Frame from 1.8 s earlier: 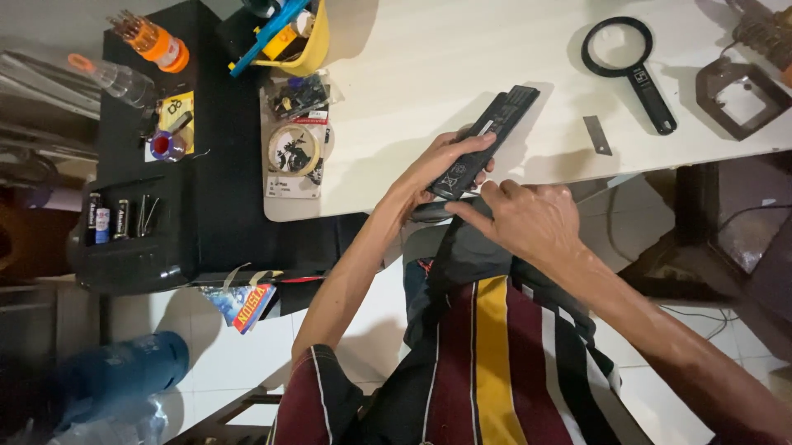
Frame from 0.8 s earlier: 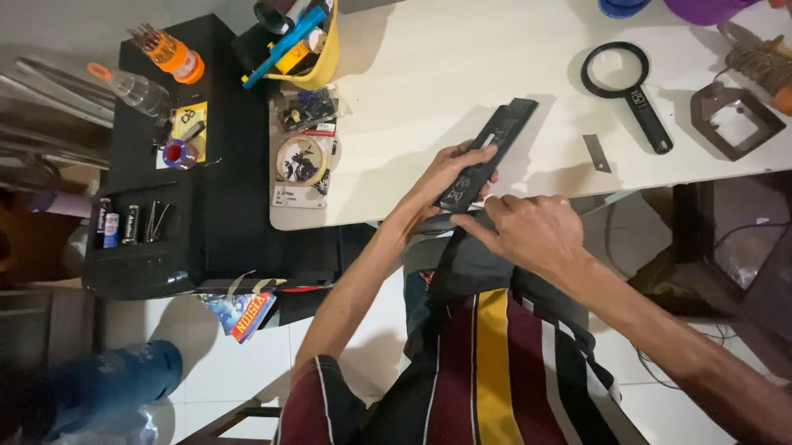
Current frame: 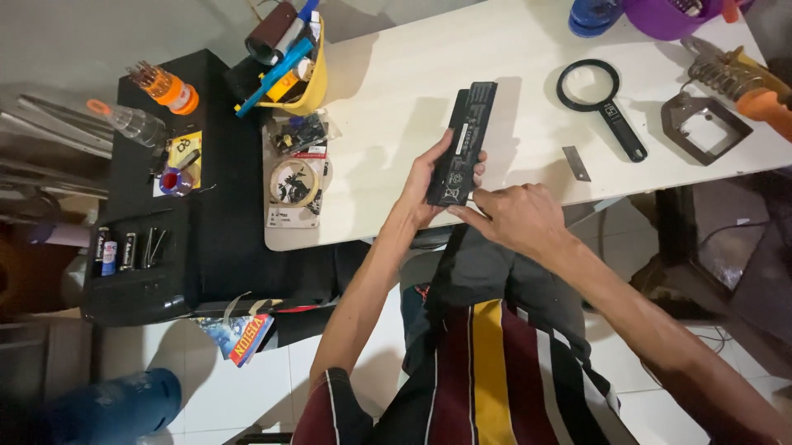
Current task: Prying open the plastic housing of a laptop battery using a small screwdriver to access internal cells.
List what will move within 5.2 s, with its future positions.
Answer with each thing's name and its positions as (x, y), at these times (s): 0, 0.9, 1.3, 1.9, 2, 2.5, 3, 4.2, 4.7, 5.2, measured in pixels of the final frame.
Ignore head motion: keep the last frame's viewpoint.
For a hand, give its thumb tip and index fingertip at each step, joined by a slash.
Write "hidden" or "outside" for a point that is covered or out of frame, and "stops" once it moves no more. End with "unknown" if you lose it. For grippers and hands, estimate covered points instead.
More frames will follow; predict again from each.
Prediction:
black laptop battery: (463, 143) (482, 164) (482, 166) (484, 169) (482, 168) (480, 168) (467, 155) stops
small screwdriver: (474, 200) hidden hidden hidden hidden hidden (492, 221) (488, 204) (486, 211) (484, 218)
left hand: (458, 129)/(478, 141) (483, 144)/(502, 167) (485, 144)/(500, 169) (486, 147)/(499, 175) (485, 145)/(499, 172) (482, 148)/(496, 174) (469, 136)/(490, 155) stops
right hand: (459, 212)/(493, 216) (458, 226)/(493, 221) (455, 221)/(493, 229) (452, 224)/(488, 233) (457, 227)/(493, 232) (459, 228)/(494, 234) (482, 225)/(485, 216) (467, 213)/(446, 210) (468, 219)/(448, 209) (468, 221)/(457, 203)

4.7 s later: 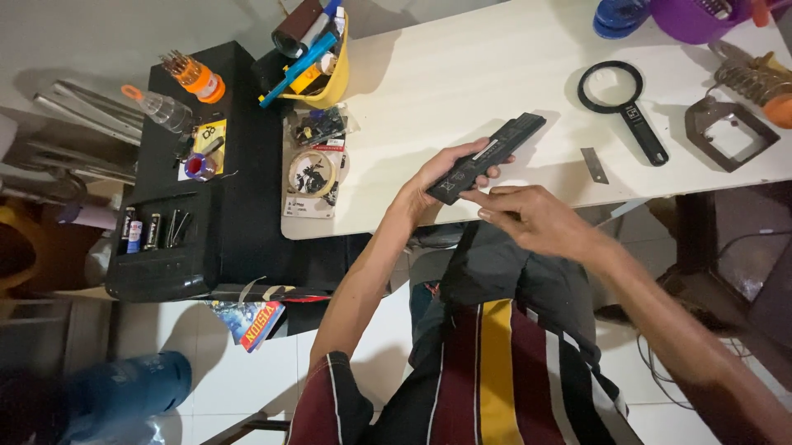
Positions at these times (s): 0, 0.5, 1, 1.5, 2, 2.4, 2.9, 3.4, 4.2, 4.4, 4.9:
black laptop battery: (486, 157) (486, 154) (489, 160) (499, 160) (495, 169) (523, 179) (478, 151) (478, 155) (482, 160) (478, 162) (488, 172)
small screwdriver: (500, 209) (497, 216) (496, 209) (492, 224) (473, 238) (459, 249) (532, 227) (524, 211) (531, 196) (525, 207) (579, 193)
left hand: (488, 138)/(511, 160) (487, 135)/(508, 156) (492, 143)/(505, 159) (512, 163)/(513, 171) (513, 179)/(507, 179) (537, 192)/(529, 190) (490, 133)/(498, 143) (491, 130)/(501, 146) (493, 131)/(506, 152) (498, 151)/(502, 160) (513, 188)/(504, 179)
right hand: (482, 216)/(462, 205) (481, 218)/(471, 200) (485, 213)/(469, 205) (497, 223)/(486, 242) (487, 229)/(499, 247) (458, 254)/(475, 265) (536, 235)/(518, 222) (524, 217)/(510, 203) (508, 201)/(497, 199) (510, 211)/(502, 210) (551, 189)/(546, 189)

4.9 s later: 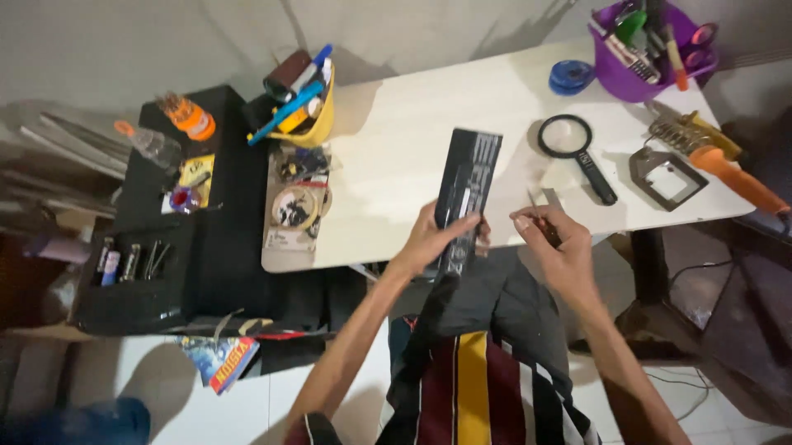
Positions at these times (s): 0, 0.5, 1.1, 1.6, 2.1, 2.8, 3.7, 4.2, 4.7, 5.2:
black laptop battery: (463, 204) (486, 243) (463, 249) (455, 251) (441, 226) (450, 246) (452, 249) (450, 259) (444, 262) (444, 264)
small screwdriver: (544, 224) (544, 227) (516, 249) (505, 246) (509, 252) (499, 247) (492, 250) (495, 252) (490, 248) (484, 252)
left hand: (485, 219)/(478, 211) (515, 278)/(497, 271) (488, 263)/(474, 236) (474, 234)/(458, 214) (450, 193)/(442, 192) (478, 233)/(466, 218) (476, 235)/(461, 219) (470, 249)/(456, 229) (466, 255)/(449, 233) (465, 264)/(445, 223)
right hand: (519, 220)/(516, 221) (504, 240)/(524, 227) (477, 262)/(494, 248) (504, 257)/(495, 230) (498, 254)/(490, 241) (495, 254)/(488, 234) (487, 255)/(482, 234) (484, 253)/(479, 231) (485, 249)/(475, 231) (485, 259)/(475, 243)

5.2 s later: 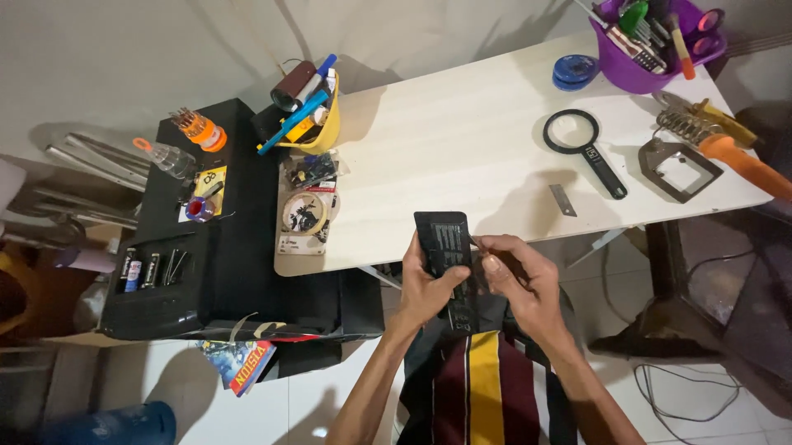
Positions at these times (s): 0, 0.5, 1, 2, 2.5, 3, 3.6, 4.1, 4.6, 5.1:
black laptop battery: (449, 266) (461, 274) (464, 285) (503, 272) (486, 269) (481, 274) (476, 272) (466, 279) (451, 278) (463, 273)
small screwdriver: (489, 252) (501, 262) (507, 262) (533, 259) (526, 269) (517, 269) (509, 274) (506, 272) (491, 280) (504, 286)
left hand: (470, 265)/(450, 224) (466, 242)/(467, 253) (468, 238)/(468, 257) (504, 231)/(515, 232) (486, 211)/(481, 243) (464, 228)/(471, 249) (451, 227)/(464, 252) (444, 232)/(454, 257) (430, 243)/(444, 262) (436, 254)/(455, 271)
right hand: (489, 259)/(479, 243) (503, 263)/(498, 262) (506, 259)/(502, 261) (531, 238)/(526, 243) (512, 260)/(514, 248) (506, 263)/(504, 252) (499, 270)/(495, 258) (492, 266)/(487, 256) (482, 283)/(473, 268) (494, 279)/(486, 277)

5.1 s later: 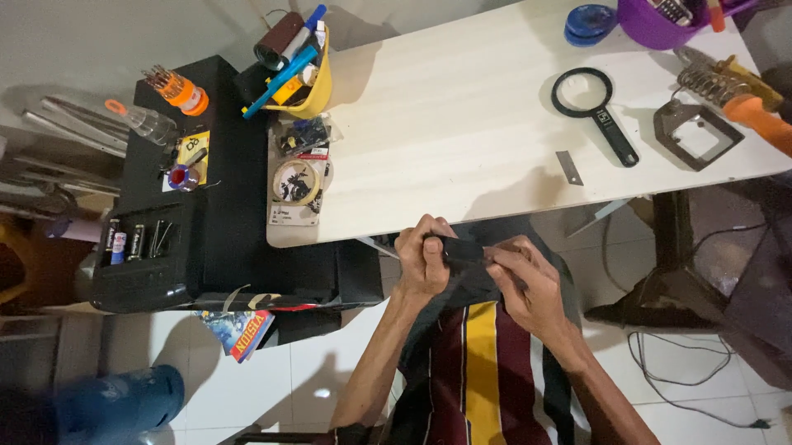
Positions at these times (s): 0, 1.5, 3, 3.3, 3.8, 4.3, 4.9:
black laptop battery: (458, 251) (455, 244) (437, 192) (426, 192) stops
small screwdriver: (501, 265) (510, 206) (515, 227) (518, 236) (495, 243) stops
left hand: (430, 231)/(450, 249) (442, 175)/(495, 189) (405, 157)/(423, 162) (393, 162)/(412, 155) (385, 163)/(408, 157) (391, 159)/(411, 157) (396, 158)/(415, 158)
right hand: (490, 258)/(483, 255) (510, 206)/(498, 196) (483, 220)/(514, 237) (486, 237)/(518, 249) (495, 250)/(486, 228) stops

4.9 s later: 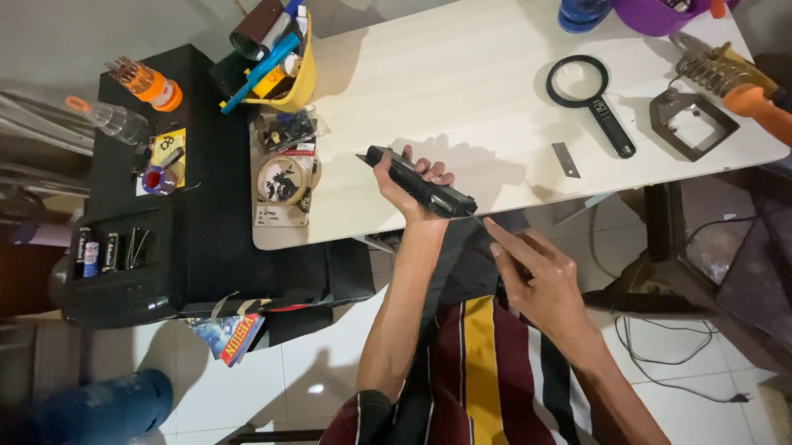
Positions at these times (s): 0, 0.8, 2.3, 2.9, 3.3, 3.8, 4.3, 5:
black laptop battery: (417, 183) (434, 169) (478, 166) (463, 128) (488, 171) (477, 208) (469, 214) (464, 214)
small screwdriver: (499, 242) (505, 240) (557, 155) (546, 119) (554, 151) (579, 167) (539, 226) (514, 218)
left hand: (388, 153)/(407, 152) (430, 147)/(441, 143) (465, 270)/(488, 252) unknown
right hand: (499, 247)/(486, 228) (503, 248)/(489, 225) (514, 175)/(542, 179) (498, 141)/(530, 140) (505, 168)/(538, 172) (568, 176)/(550, 191) (525, 225)/(523, 198) (510, 222)/(502, 212)

